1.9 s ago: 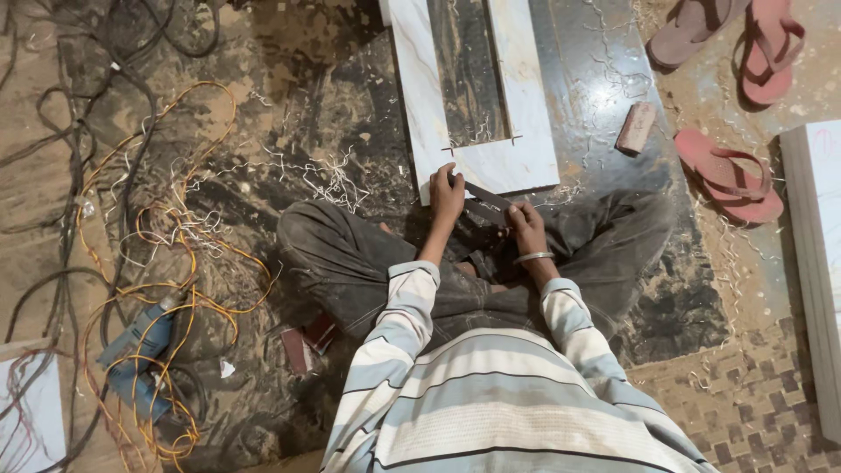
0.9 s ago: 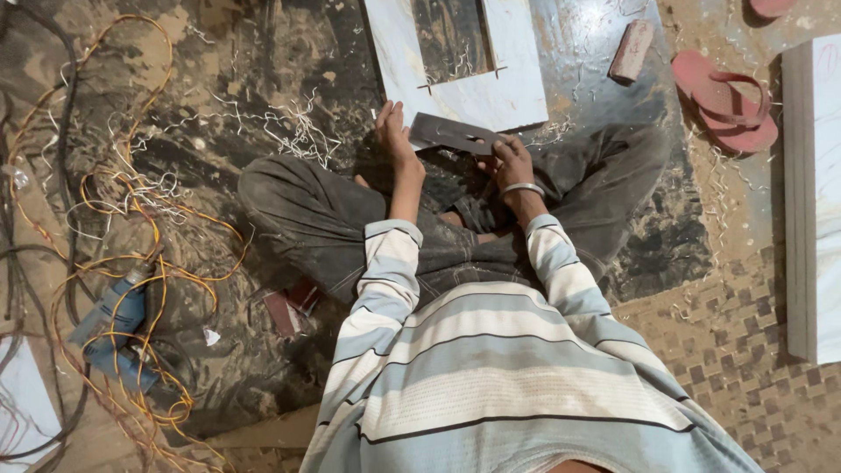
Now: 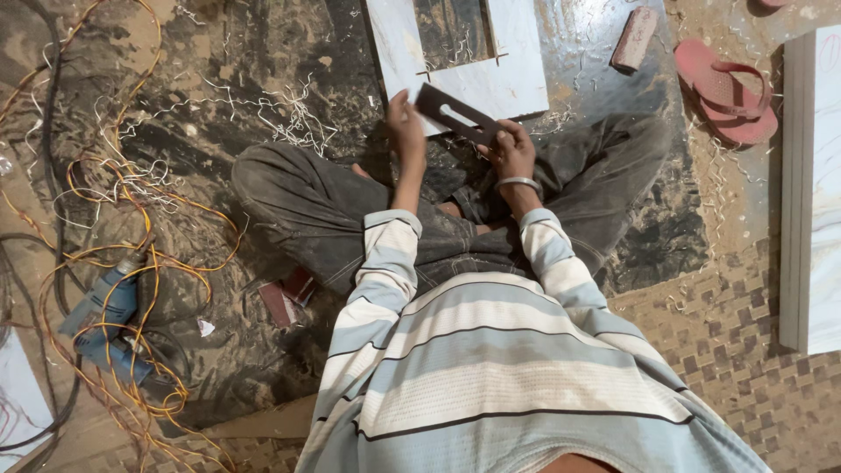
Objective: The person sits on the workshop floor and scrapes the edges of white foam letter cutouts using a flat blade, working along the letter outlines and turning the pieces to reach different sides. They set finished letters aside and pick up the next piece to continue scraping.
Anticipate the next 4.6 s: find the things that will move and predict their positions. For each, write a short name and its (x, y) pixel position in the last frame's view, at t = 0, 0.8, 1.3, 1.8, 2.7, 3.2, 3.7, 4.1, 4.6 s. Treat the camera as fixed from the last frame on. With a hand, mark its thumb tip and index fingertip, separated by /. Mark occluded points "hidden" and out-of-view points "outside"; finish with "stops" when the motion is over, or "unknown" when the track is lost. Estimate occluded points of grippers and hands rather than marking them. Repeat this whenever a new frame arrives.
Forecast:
flat slotted metal blade: (460, 117) (466, 131) (481, 77) (498, 65) (522, 75) (506, 69) (505, 68) (496, 68) (504, 68)
left hand: (414, 94)/(410, 82) (446, 90)/(433, 64) (426, 85)/(412, 59) (428, 93)/(413, 66) (432, 96)/(417, 71) (429, 99)/(415, 73) (430, 99)/(414, 72) stops
right hand: (502, 130)/(500, 121) (479, 164)/(487, 130) (515, 91)/(494, 65) (526, 75)/(505, 51) (539, 96)/(540, 62) (524, 87)/(523, 50) (519, 88)/(517, 53) (512, 82)/(510, 50) (523, 81)/(522, 51)

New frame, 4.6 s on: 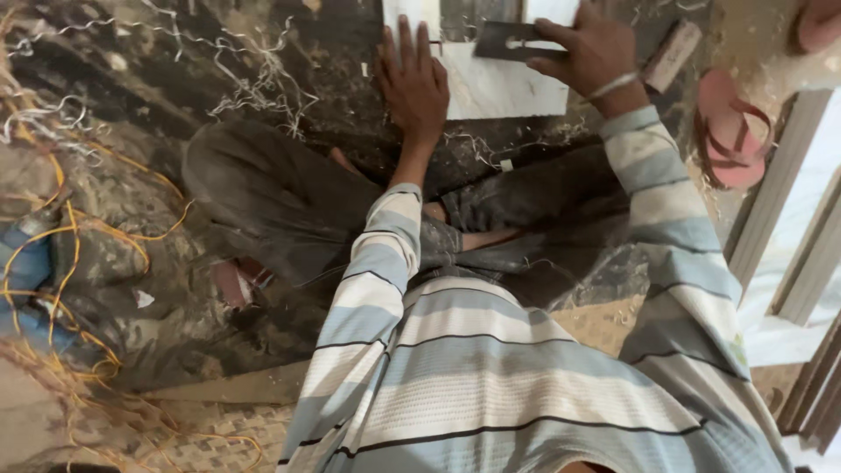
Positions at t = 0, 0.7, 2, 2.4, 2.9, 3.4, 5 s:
flat slotted metal blade: (520, 42) (495, 37) (490, 47) (528, 123) (511, 131) (483, 129) hidden
left hand: (434, 54)/(421, 20) (429, 57)/(419, 22) (430, 57)/(419, 21) (443, 56)/(439, 21) (460, 60)/(449, 40) (477, 57)/(464, 76) (490, 78)/(485, 65)
right hand: (537, 62)/(545, 28) (513, 64)/(520, 28) (502, 75)/(512, 37) (532, 140)/(553, 119) (533, 126)/(546, 124) (504, 128)/(514, 121) outside

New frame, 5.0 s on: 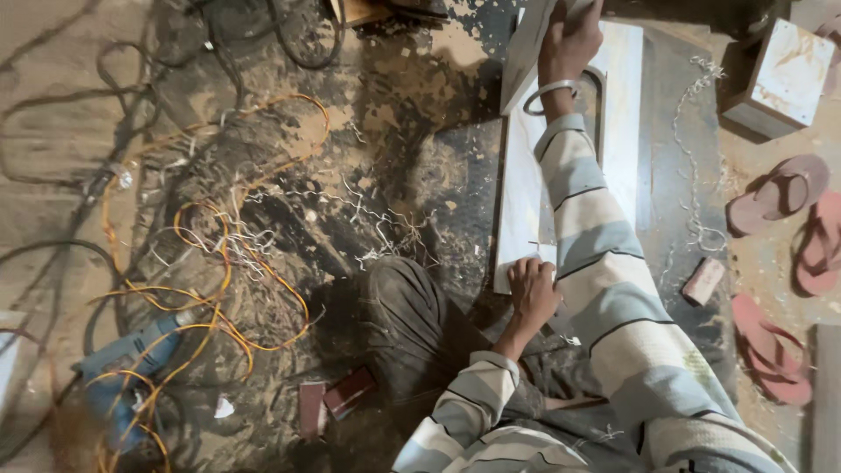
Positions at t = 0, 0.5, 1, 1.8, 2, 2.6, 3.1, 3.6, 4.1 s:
flat slotted metal blade: hidden (546, 312) (547, 311) (543, 306) (536, 310) (538, 278) (537, 274) (535, 273) (534, 288)
white marbled panel with stepped edge: (541, 33) (551, 61) (552, 70) (544, 93) stops
left hand: (555, 279)/(551, 269) (551, 266)/(547, 259) (552, 264)/(547, 261) (546, 261)/(543, 254) (534, 267)/(535, 252) (536, 273)/(535, 265) (522, 269)/(530, 256) (522, 269)/(529, 254) (539, 280)/(541, 265)
right hand: outside (562, 35)/(589, 21) (558, 51)/(594, 28) (519, 119)/(561, 93) (518, 168)/(552, 147) (549, 291)/(554, 280) (526, 287)/(544, 266) (514, 290)/(538, 260) (504, 289)/(528, 265)

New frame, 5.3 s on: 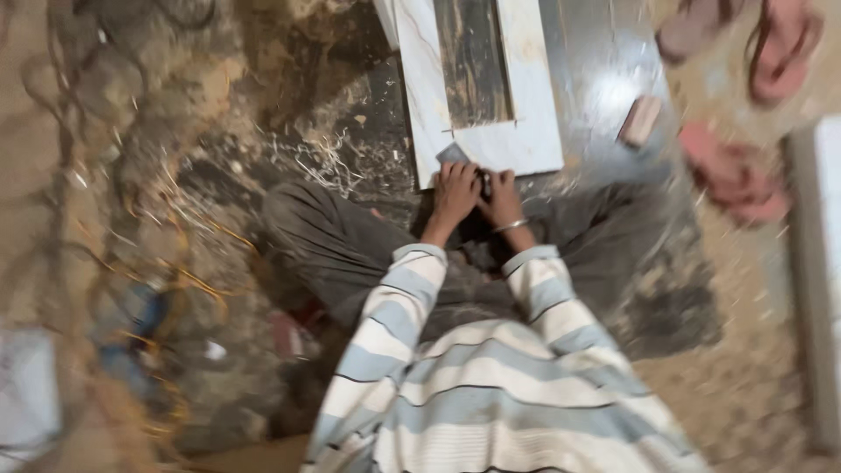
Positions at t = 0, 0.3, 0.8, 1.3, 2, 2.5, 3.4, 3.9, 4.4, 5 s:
white marbled panel with stepped edge: (385, 20) (385, 20) (385, 20) outside outside outside outside outside outside outside
left hand: (482, 176)/(479, 162) (482, 182)/(478, 166) (449, 114)/(417, 92) outside (383, 88)/(379, 90) (396, 121)/(365, 107) (400, 124)/(375, 106) (288, 30)/(262, 5) outside (301, 113)/(315, 83)
right hand: (467, 190)/(479, 156) (468, 197)/(480, 169) (467, 194)/(478, 168) (465, 191)/(476, 171) (398, 128)/(425, 76) (353, 106)/(374, 27) (335, 108)/(360, 9) (344, 113)/(367, 13) (384, 154)/(391, 91) (396, 187)/(400, 154)

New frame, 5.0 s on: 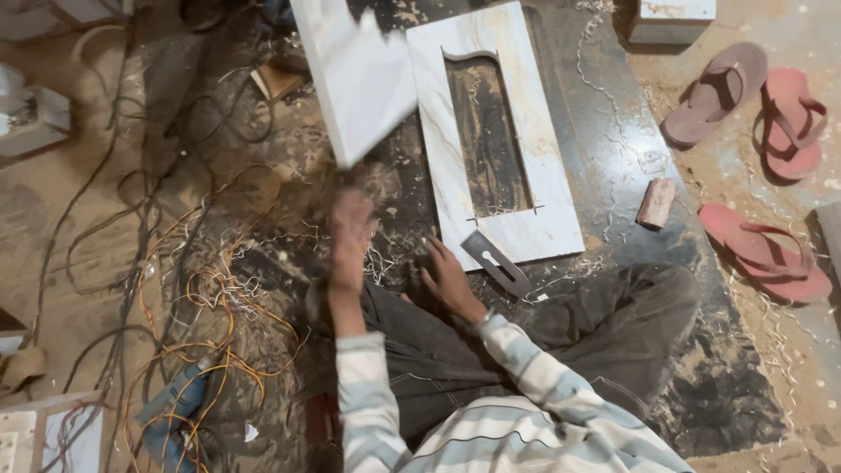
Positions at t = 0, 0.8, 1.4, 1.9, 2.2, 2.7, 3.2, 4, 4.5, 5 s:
left hand: (341, 217)/(353, 188) (440, 260)/(432, 252) (443, 266)/(432, 264) (442, 265)/(432, 261) (440, 268)/(435, 261) (494, 270)/(486, 247) (500, 285)/(502, 256) stops
right hand: (425, 271)/(428, 241) (456, 281)/(450, 262) (448, 310)/(436, 299) outside outside (505, 292)/(505, 265) (503, 285)/(495, 260) stops

